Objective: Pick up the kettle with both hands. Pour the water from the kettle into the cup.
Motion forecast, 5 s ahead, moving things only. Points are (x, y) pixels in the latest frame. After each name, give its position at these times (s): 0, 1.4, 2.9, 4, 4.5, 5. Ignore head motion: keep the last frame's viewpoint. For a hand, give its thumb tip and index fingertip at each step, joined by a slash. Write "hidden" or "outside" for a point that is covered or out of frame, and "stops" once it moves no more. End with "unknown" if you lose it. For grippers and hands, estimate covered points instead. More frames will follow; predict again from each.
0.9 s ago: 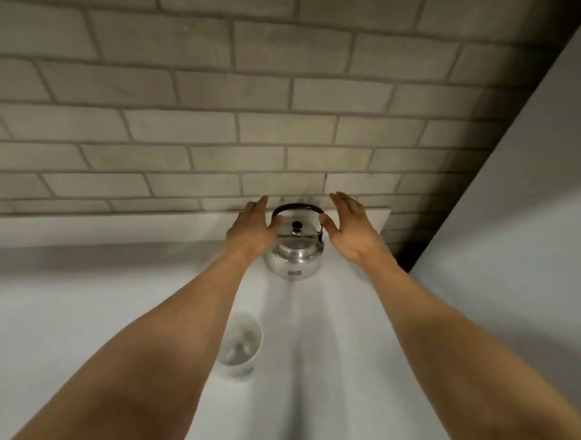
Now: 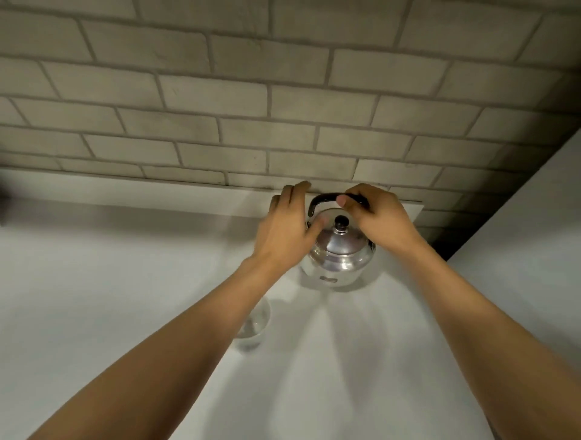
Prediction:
silver kettle with black handle: (338, 247) (348, 331) (361, 320) (364, 311) stops
left hand: (326, 217)/(311, 189) (341, 344)/(319, 296) (349, 334)/(324, 287) (352, 325)/(325, 281) (353, 327)/(329, 284) (352, 331)/(326, 284)
right hand: (341, 197)/(342, 203) (287, 271)/(302, 265) (259, 275)/(271, 265) (253, 274)/(274, 262) (255, 277)/(279, 264) (265, 269)/(283, 257)

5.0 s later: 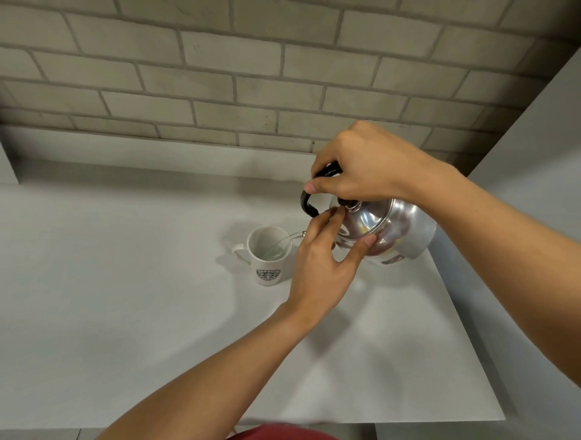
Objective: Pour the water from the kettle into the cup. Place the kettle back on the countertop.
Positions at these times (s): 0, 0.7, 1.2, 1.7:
silver kettle with black handle: (379, 220) (371, 247) (367, 221) (337, 188)
left hand: (369, 233)/(345, 206) (344, 218)/(340, 197) (334, 185)/(336, 183) (314, 156)/(313, 158)
right hand: (302, 183)/(312, 179) (369, 190)/(368, 188) (412, 188)/(401, 173) (371, 165)/(362, 171)

